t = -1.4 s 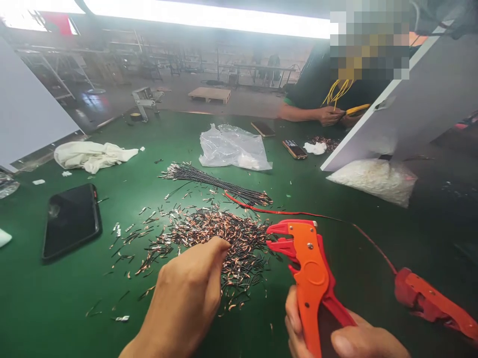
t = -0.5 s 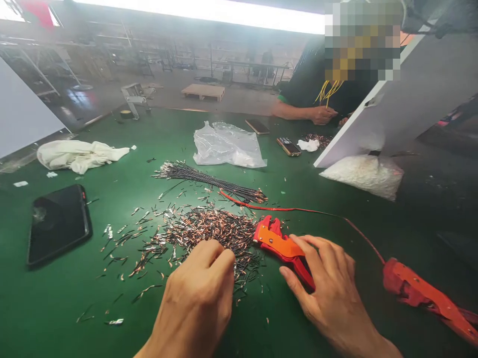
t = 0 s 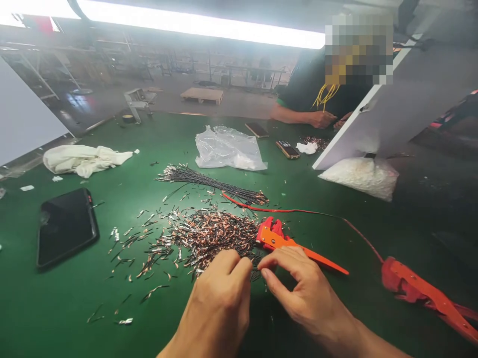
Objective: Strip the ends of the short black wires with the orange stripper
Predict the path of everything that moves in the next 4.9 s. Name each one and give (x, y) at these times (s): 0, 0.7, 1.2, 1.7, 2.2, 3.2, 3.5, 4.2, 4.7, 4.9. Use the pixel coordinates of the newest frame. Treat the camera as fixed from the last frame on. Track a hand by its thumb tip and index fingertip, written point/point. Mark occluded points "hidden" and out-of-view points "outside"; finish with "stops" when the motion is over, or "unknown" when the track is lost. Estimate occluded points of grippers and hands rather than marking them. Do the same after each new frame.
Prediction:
orange and red wire stripper: (291, 248) (291, 248) (291, 248) (293, 243) (292, 239) (283, 260) (278, 261) (281, 270) (289, 256) (285, 258)
short black wire: (255, 268) (258, 269) hidden hidden hidden (228, 238) (234, 238) (234, 245) (251, 253) (251, 253)
left hand: (239, 272)/(251, 287) (235, 287)/(250, 299) (228, 259)/(241, 249) (218, 246)/(223, 234) (227, 257)/(239, 253) (217, 249)/(224, 244) (222, 250)/(230, 243) (230, 247)/(237, 248) (235, 259)/(243, 256) (263, 282)/(260, 263)
right hand: (265, 269)/(259, 275) (273, 260)/(260, 260) (283, 250)/(289, 229) (309, 267)/(304, 255) (296, 289)/(278, 260) (306, 343)/(266, 288) (294, 320)/(263, 296) (305, 342)/(272, 323) (309, 316)/(278, 298) (299, 336)/(271, 299)

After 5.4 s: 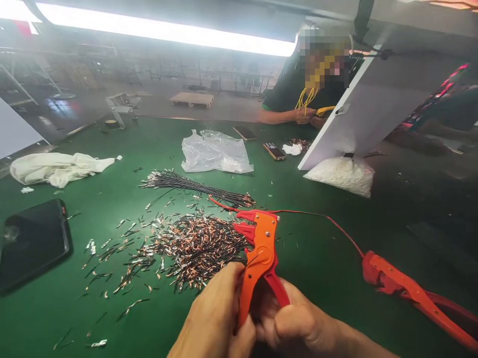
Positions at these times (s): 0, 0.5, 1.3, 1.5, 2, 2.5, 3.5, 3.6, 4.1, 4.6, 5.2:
orange and red wire stripper: (262, 259) (263, 266) (268, 265) (267, 269) (263, 271) (267, 260) (269, 268) (270, 267) (267, 280) stops
short black wire: (232, 258) (232, 258) (244, 271) hidden hidden hidden (206, 241) (208, 243) (212, 247) (212, 247) (215, 251)
left hand: (239, 315)/(253, 279) (218, 266)/(227, 273) (230, 282)/(242, 295) (232, 283)/(246, 290) (230, 278)/(247, 279) (209, 263)/(218, 255) (196, 250)/(204, 253) (198, 250)/(205, 253) (196, 254)/(203, 250) (197, 258)/(202, 254) (200, 264)/(208, 260)
right hand: (282, 355)/(250, 314) outside/(246, 307) (282, 316)/(263, 315) (279, 306)/(262, 323) (274, 281)/(269, 329) (277, 303)/(253, 302) (282, 334)/(254, 310) (284, 334)/(257, 309) (284, 353)/(252, 324) (277, 348)/(253, 328) (274, 350)/(254, 328)

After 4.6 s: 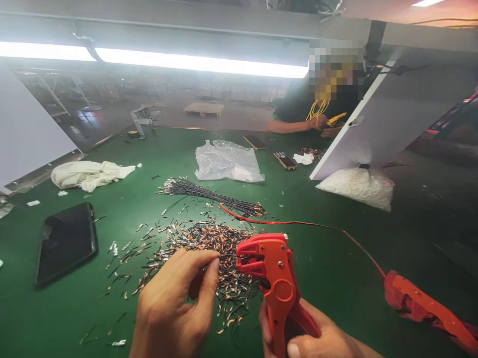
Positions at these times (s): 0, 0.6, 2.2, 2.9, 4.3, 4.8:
orange and red wire stripper: (283, 293) (282, 294) (287, 297) (284, 292) (285, 301) (284, 305)
short black wire: (228, 256) (231, 259) (230, 265) (230, 264) (227, 275) (231, 282)
left hand: (214, 266)/(219, 262) (217, 272)/(225, 268) (220, 270)/(226, 280) (216, 271)/(223, 278) (220, 279)/(228, 289) (225, 284)/(232, 290)
right hand: outside/(267, 342) outside/(269, 343) (287, 356)/(278, 348) (310, 357)/(271, 343) outside unknown

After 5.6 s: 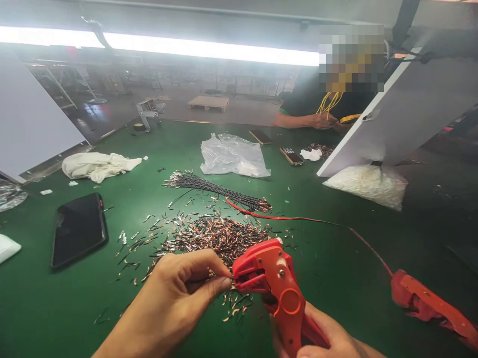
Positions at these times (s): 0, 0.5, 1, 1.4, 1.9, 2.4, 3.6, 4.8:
orange and red wire stripper: (291, 302) (288, 296) (283, 296) (283, 294) (278, 281) (287, 252) stops
short black wire: (235, 279) (227, 266) (234, 268) (234, 265) (230, 258) (231, 255) (271, 290) (256, 278)
left hand: (233, 277)/(230, 295) (230, 259)/(213, 293) (232, 268)/(227, 289) (227, 266)/(224, 285) (220, 261)/(223, 271) (220, 260)/(227, 262) (249, 300)/(269, 308) (247, 292)/(255, 287)
right hand: outside/(288, 355) outside/(288, 349) outside (291, 356)/(279, 353) (290, 334)/(269, 334) (293, 266)/(299, 256) (282, 286)/(274, 297) (271, 286)/(264, 269)

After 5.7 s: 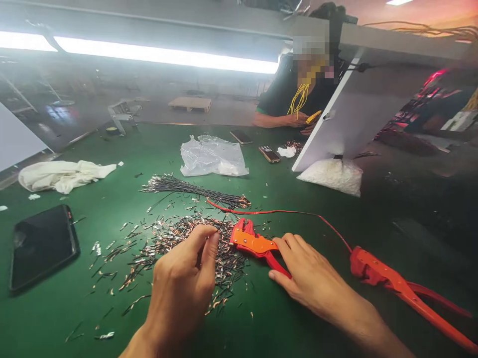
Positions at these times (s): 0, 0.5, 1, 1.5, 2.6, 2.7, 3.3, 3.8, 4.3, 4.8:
orange and red wire stripper: (263, 247) (268, 225) (260, 239) (287, 214) (279, 251) (277, 253) (269, 258) stops
short black wire: (223, 222) (243, 259) (269, 308) (236, 252) (215, 235) (215, 235) (216, 240) stops
left hand: (214, 238)/(219, 239) (270, 298)/(273, 309) (271, 315)/(260, 322) (233, 254)/(234, 260) (203, 244)/(205, 238) (203, 245)/(205, 239) (200, 250)/(204, 244) (202, 249)/(207, 244) (206, 251)/(211, 244) (207, 249)/(211, 247)
right hand: (275, 269)/(272, 248) (262, 263)/(257, 235) (265, 292)/(247, 249) (280, 255)/(278, 212) (293, 323)/(256, 269) (289, 316)/(252, 271) (286, 287)/(252, 278) (286, 282)/(253, 275) (285, 285)/(252, 276) (282, 282)/(250, 276)

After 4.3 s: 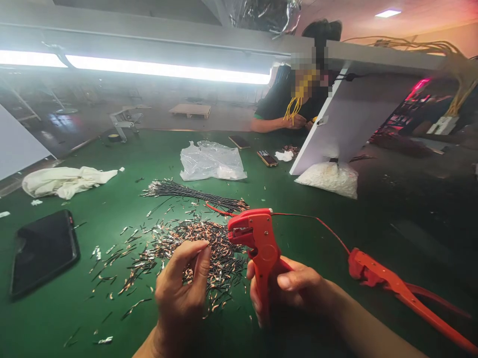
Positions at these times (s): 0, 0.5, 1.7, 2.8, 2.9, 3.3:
orange and red wire stripper: (267, 257) (265, 256) (258, 252) (256, 255) (259, 251) (253, 264)
left hand: (205, 253)/(210, 246) (205, 251)/(210, 248) (205, 249)/(209, 247) (222, 275)/(230, 283) (221, 275)/(227, 291) (228, 277)/(235, 296)
right hand: (281, 285)/(250, 277) (279, 283)/(248, 277) (271, 283)/(244, 274) (264, 295)/(242, 274) (265, 287)/(245, 269) (260, 304)/(239, 284)

